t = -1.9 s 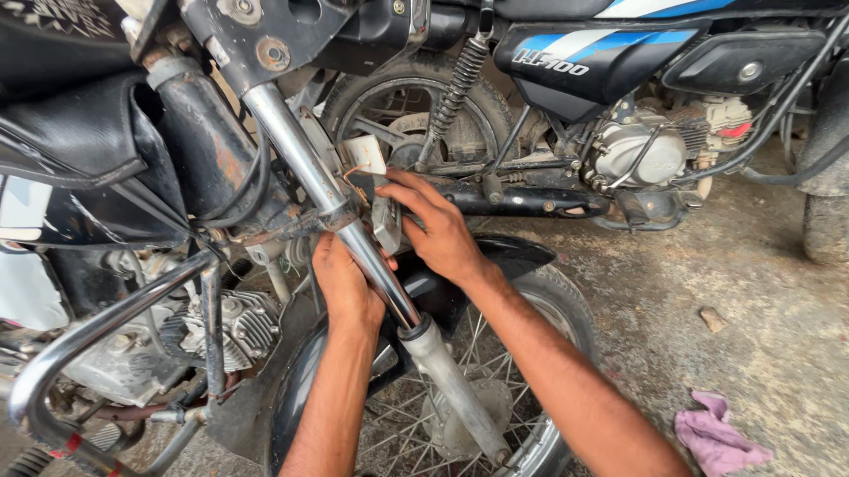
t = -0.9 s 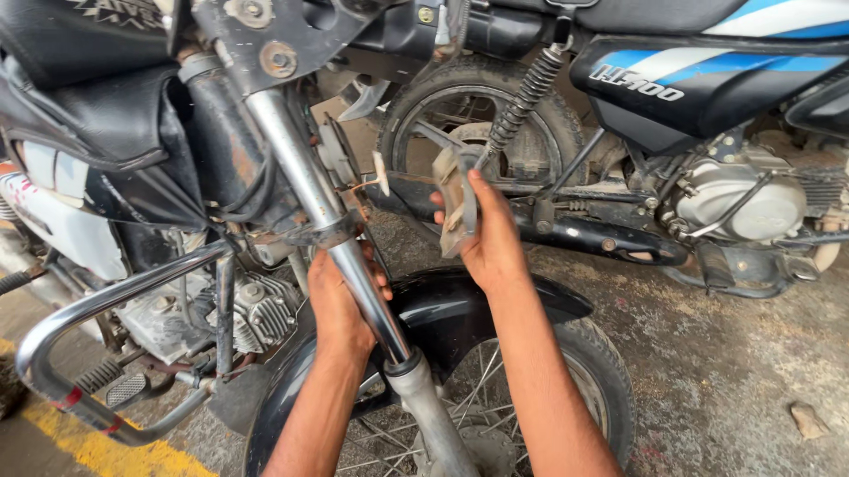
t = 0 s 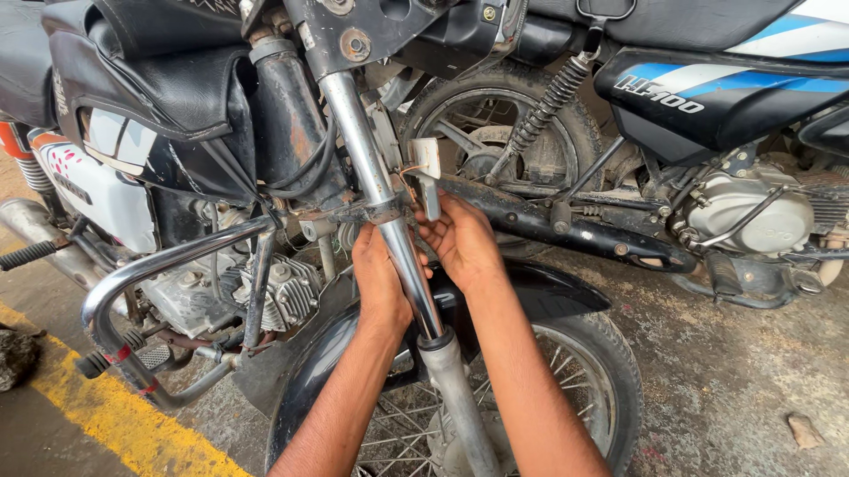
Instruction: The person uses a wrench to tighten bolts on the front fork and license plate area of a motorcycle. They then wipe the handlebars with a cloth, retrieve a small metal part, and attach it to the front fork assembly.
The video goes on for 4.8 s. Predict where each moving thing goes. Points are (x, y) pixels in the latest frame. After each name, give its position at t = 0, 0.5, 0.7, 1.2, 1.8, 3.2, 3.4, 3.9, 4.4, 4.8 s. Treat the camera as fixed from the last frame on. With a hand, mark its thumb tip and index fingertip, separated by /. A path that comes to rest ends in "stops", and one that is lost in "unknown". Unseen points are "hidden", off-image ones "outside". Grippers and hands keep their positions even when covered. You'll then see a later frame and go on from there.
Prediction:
left hand: (382, 216)/(398, 220) (386, 215)/(404, 223) (393, 219)/(406, 224) (406, 223)/(417, 227) (415, 218)/(420, 216) (415, 217)/(424, 219) (416, 217)/(420, 214) stops
right hand: (444, 193)/(431, 193) (425, 210)/(422, 185) (424, 209)/(428, 185) (434, 213)/(431, 195) (439, 217)/(433, 199) (440, 216)/(435, 196) (440, 216)/(434, 195) (439, 213)/(433, 191) (438, 214)/(433, 191) (446, 208)/(434, 193)

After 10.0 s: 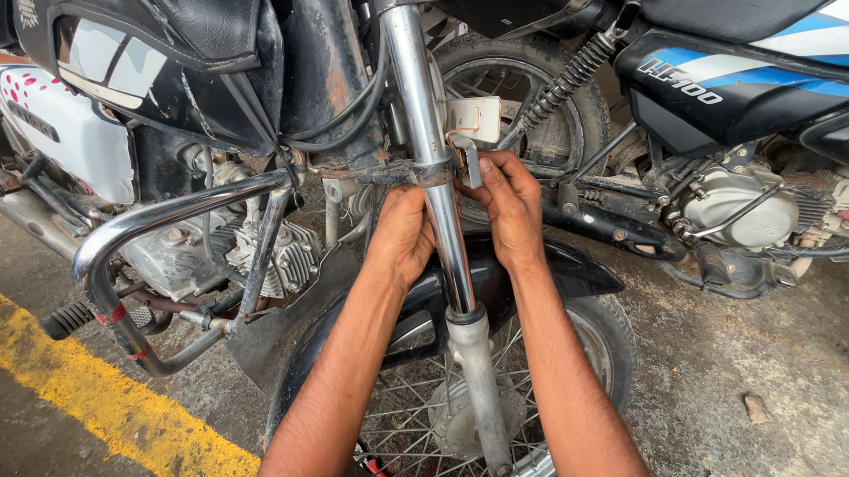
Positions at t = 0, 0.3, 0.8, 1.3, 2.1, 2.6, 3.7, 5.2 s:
left hand: (438, 181)/(450, 187) (438, 181)/(451, 183) (441, 180)/(451, 185) (443, 182)/(451, 182) (446, 183)/(452, 180) (446, 186)/(446, 182) (446, 181)/(448, 184) (636, 456)/(637, 454)
right hand: (488, 163)/(471, 164) (487, 162)/(470, 163) (488, 161)/(472, 164) (488, 160)/(472, 165) (489, 161)/(472, 163) (488, 161)/(471, 161) (491, 159)/(476, 161) outside

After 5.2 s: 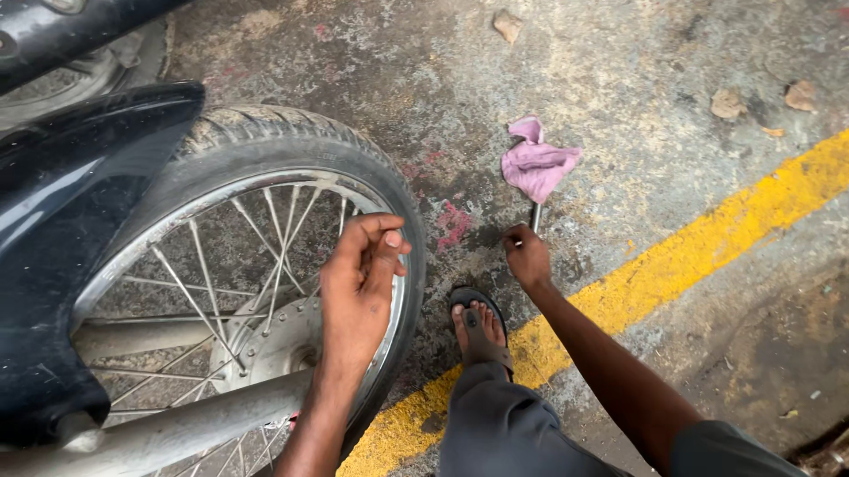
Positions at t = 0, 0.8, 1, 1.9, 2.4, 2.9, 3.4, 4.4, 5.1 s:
small metal bolt: hidden (432, 218) (331, 236) hidden hidden hidden hidden hidden hidden
left hand: (393, 236)/(397, 225) (344, 281)/(345, 250) (243, 323)/(221, 260) outside outside outside outside outside outside
right hand: (502, 235)/(503, 229) (439, 208)/(429, 206) (339, 220)/(313, 226) outside outside outside outside outside outside

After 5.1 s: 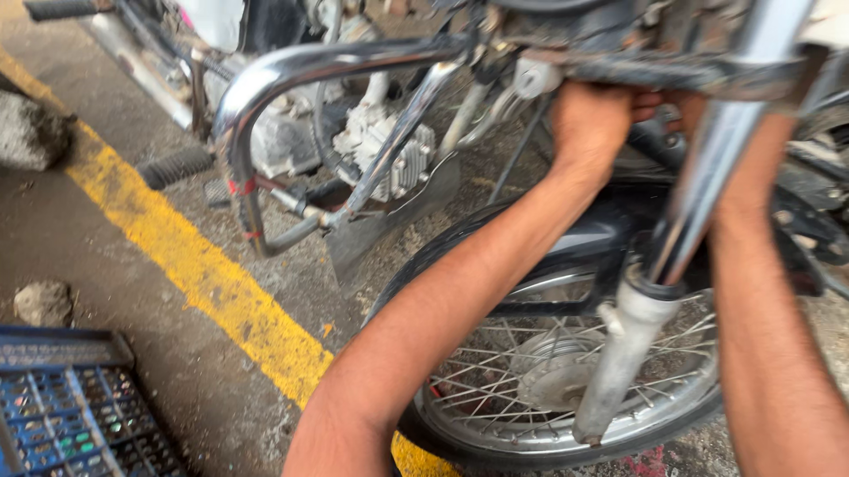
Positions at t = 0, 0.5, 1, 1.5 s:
grey metal bracket: (809, 80) (739, 83) (697, 82) (677, 76)
left hand: (633, 66)/(650, 63) (619, 50)/(637, 40) (610, 41)/(602, 36) (610, 67)/(603, 57)
right hand: (682, 91)/(701, 79) (672, 87)/(684, 70) (664, 88)/(677, 64) (655, 87)/(669, 61)

